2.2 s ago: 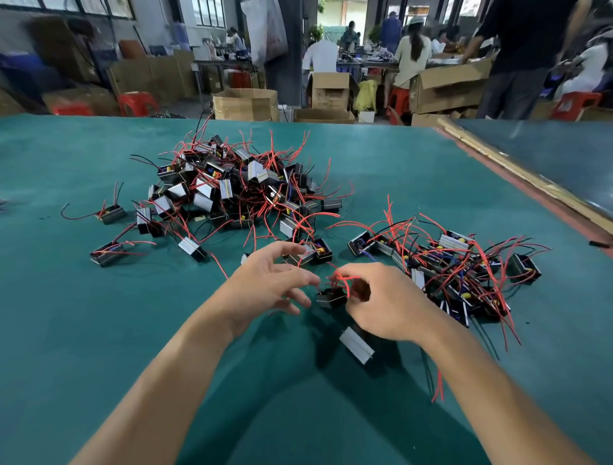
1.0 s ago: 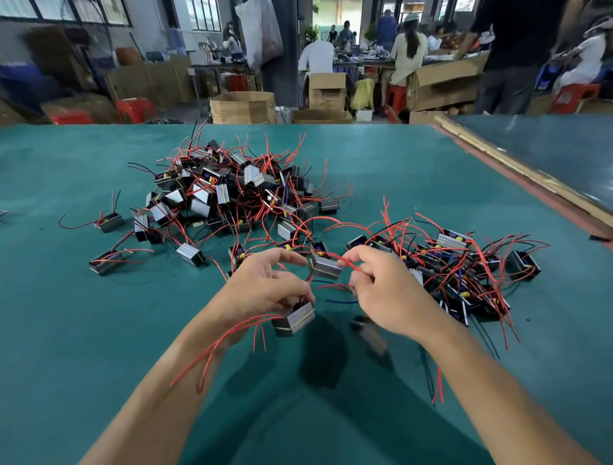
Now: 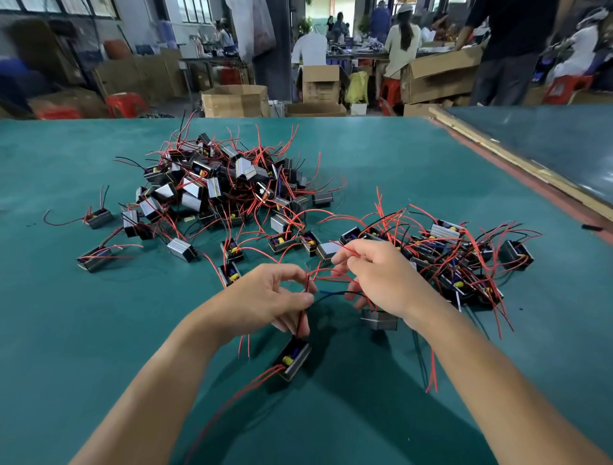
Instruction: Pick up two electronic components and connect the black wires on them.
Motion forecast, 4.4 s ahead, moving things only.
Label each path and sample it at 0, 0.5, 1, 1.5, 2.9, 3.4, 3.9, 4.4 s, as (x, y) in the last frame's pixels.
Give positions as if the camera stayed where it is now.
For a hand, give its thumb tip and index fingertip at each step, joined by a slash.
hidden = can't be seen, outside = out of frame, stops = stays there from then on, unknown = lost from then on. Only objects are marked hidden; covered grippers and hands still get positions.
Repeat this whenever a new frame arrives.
black and silver component with long red wires: (292, 359) (291, 370) (290, 368) (293, 360) (294, 370) (294, 371) (295, 365) (296, 364)
black and silver component with red and black wires: (379, 319) (384, 314) (375, 302) (362, 293) hidden (352, 292) (368, 282) (359, 315)
smaller tangled bunch of wired components: (450, 263) (450, 263) (450, 263) (488, 256) (474, 258) stops
left hand: (311, 296)/(309, 299) (315, 309)/(314, 294) (326, 312)/(331, 304) (314, 288)/(323, 294) (308, 291)/(319, 295) (312, 287)/(303, 280) (314, 280)/(324, 287) (307, 285)/(308, 281)
right hand: (354, 261)/(334, 267) (353, 249)/(344, 246) (365, 243)/(361, 258) (404, 237)/(395, 235) (317, 331)/(311, 324) (357, 236)/(351, 217) (370, 225)/(361, 233) (324, 270)/(320, 274)

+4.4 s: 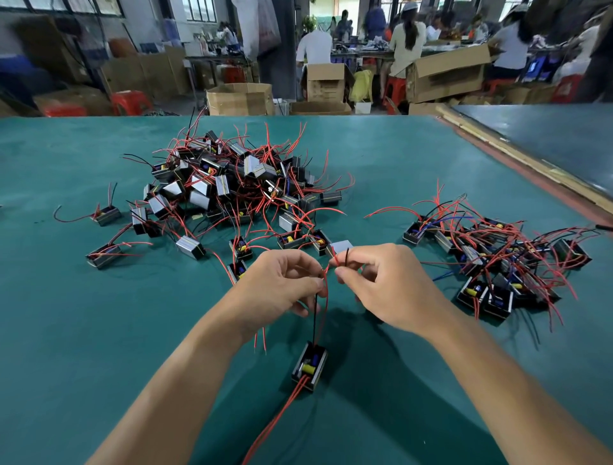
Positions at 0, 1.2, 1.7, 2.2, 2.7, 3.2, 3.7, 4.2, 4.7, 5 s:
black and silver component with long red wires: (309, 365) (313, 366) (316, 354) (310, 362) (308, 362) (306, 363) (304, 367) (303, 367) stops
left hand: (319, 285)/(321, 281) (341, 302)/(316, 290) (327, 286)/(322, 286) (328, 277)/(326, 282) (328, 269)/(326, 277) (325, 274)/(328, 283) (329, 268)/(328, 282) (329, 271)/(330, 280) (324, 270)/(326, 279) (337, 278)/(333, 286)
right hand: (337, 270)/(332, 274) (331, 275)/(330, 286) (337, 276)/(345, 285) (342, 263)/(340, 268) (337, 269)/(338, 278) (335, 273)/(336, 279) (336, 275)/(335, 280) (335, 275)/(338, 284) (334, 275)/(335, 281) (340, 273)/(340, 285)

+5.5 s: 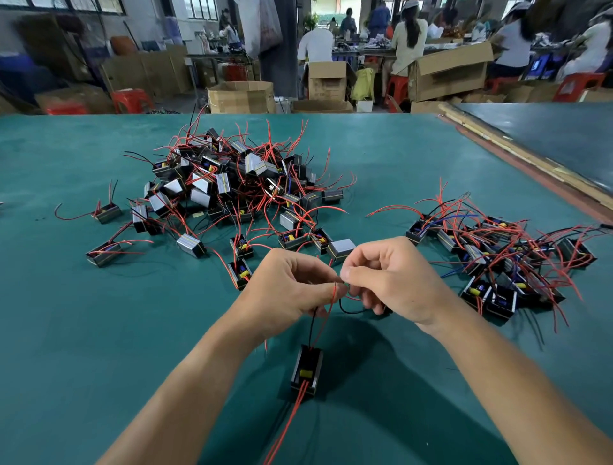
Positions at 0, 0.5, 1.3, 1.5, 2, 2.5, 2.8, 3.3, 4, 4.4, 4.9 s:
black and silver component with long red wires: (306, 369) (307, 370) (305, 368) (304, 367) (305, 368) (304, 369) (302, 378) (299, 376) (299, 371) (297, 362) (294, 363)
left hand: (343, 289)/(341, 292) (338, 285)/(335, 285) (338, 291)/(330, 286) (340, 290)/(335, 288) (335, 291)/(338, 297) (339, 294)/(340, 301) (341, 308)/(340, 312) (338, 314)/(338, 306) (340, 308)/(334, 300) (337, 299)/(339, 299) (341, 305)/(340, 305)
right hand: (339, 272)/(345, 285) (341, 269)/(345, 280) (333, 277)/(334, 280) (333, 275)/(336, 284) (334, 276)/(343, 293) (343, 287)/(329, 280) (341, 294)/(332, 289) (347, 300)/(327, 294) (339, 292)/(337, 295) (339, 288)/(330, 285) (338, 289)/(337, 289)

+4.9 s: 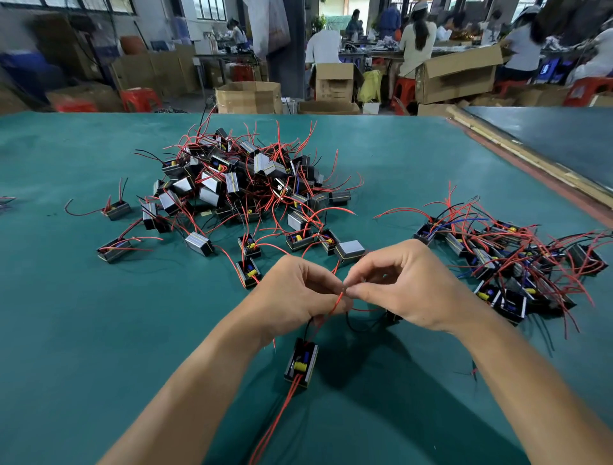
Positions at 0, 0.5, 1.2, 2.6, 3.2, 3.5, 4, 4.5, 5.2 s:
black and silver component with long red wires: (301, 362) (298, 353) (296, 351) (294, 353) (295, 344) (296, 349) (303, 336) stops
left hand: (349, 306)/(347, 306) (345, 298)/(320, 275) (344, 298)/(322, 278) (352, 299)/(333, 288) (346, 290)/(321, 277) (353, 297)/(331, 286) (357, 304)/(344, 305) (347, 299)/(338, 297) (339, 283)/(336, 297)
right hand: (346, 289)/(345, 290) (348, 287)/(342, 291) (352, 298)/(344, 296) (351, 289)/(363, 303) (349, 283)/(357, 291) (353, 286)/(364, 300) (358, 270)/(355, 278) (355, 291)/(342, 284) (356, 269)/(358, 282)

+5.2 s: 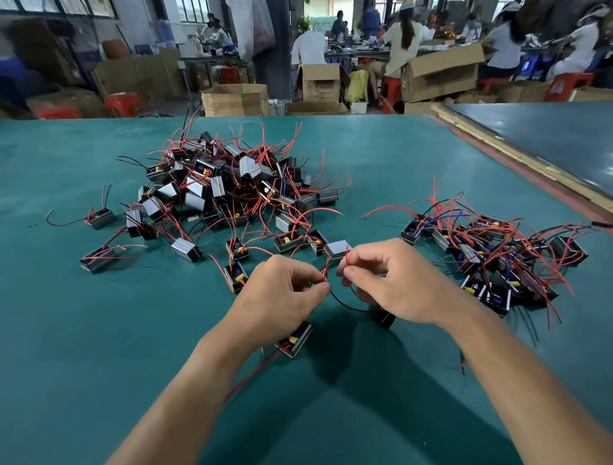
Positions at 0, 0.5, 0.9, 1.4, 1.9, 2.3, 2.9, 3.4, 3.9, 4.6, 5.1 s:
black and silver component with red and black wires: (383, 316) (369, 296) (373, 319) (372, 318) (372, 318) (373, 318) (373, 319) (374, 318) (379, 312) stops
left hand: (326, 284)/(324, 298) (318, 267)/(313, 291) (324, 265)/(326, 288) (321, 266)/(336, 247) (327, 260)/(331, 249) (327, 263)/(330, 248) (327, 267)/(332, 257) (330, 268)/(334, 276) (329, 274)/(333, 283) (334, 281)/(335, 292) (333, 275)/(333, 292)
right hand: (343, 269)/(345, 282) (348, 250)/(349, 260) (331, 286)/(334, 295) (332, 278)/(339, 293) (335, 277)/(337, 292) (333, 277)/(338, 292) (334, 280)/(340, 296) (331, 284)/(348, 300) (341, 263)/(336, 266) (337, 269)/(342, 281) (339, 270)/(334, 274)

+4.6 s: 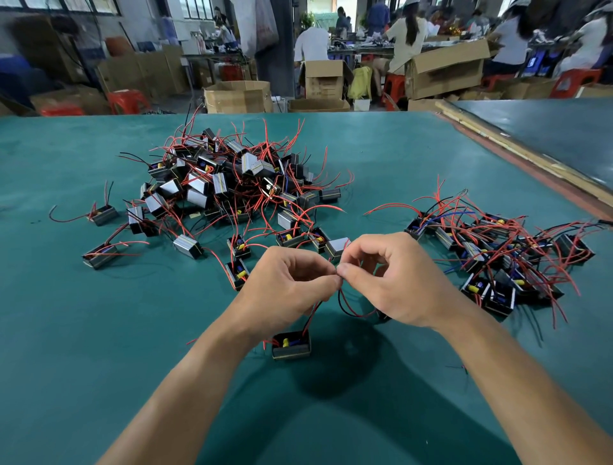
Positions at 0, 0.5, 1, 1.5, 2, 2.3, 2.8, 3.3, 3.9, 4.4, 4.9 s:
black and silver component with long red wires: (291, 345) (291, 344) (276, 349) (274, 351) (278, 349) (276, 352) (272, 356) stops
left hand: (336, 279)/(338, 290) (336, 273)/(336, 290) (337, 290)/(338, 302) (341, 298)/(339, 304) (335, 285)/(336, 298) (340, 295)/(340, 300) (336, 302)/(341, 307) (341, 305)/(341, 313) (337, 290)/(335, 302) (337, 299)/(337, 304) (344, 304)/(343, 310)
right hand: (340, 267)/(345, 280) (342, 268)/(337, 272) (337, 282)/(330, 282) (340, 289)/(348, 297) (338, 284)/(345, 291) (343, 292)/(337, 292) (339, 296)/(334, 295) (341, 287)/(341, 291) (340, 285)/(342, 288) (340, 291)/(332, 290) (342, 299)/(337, 293)

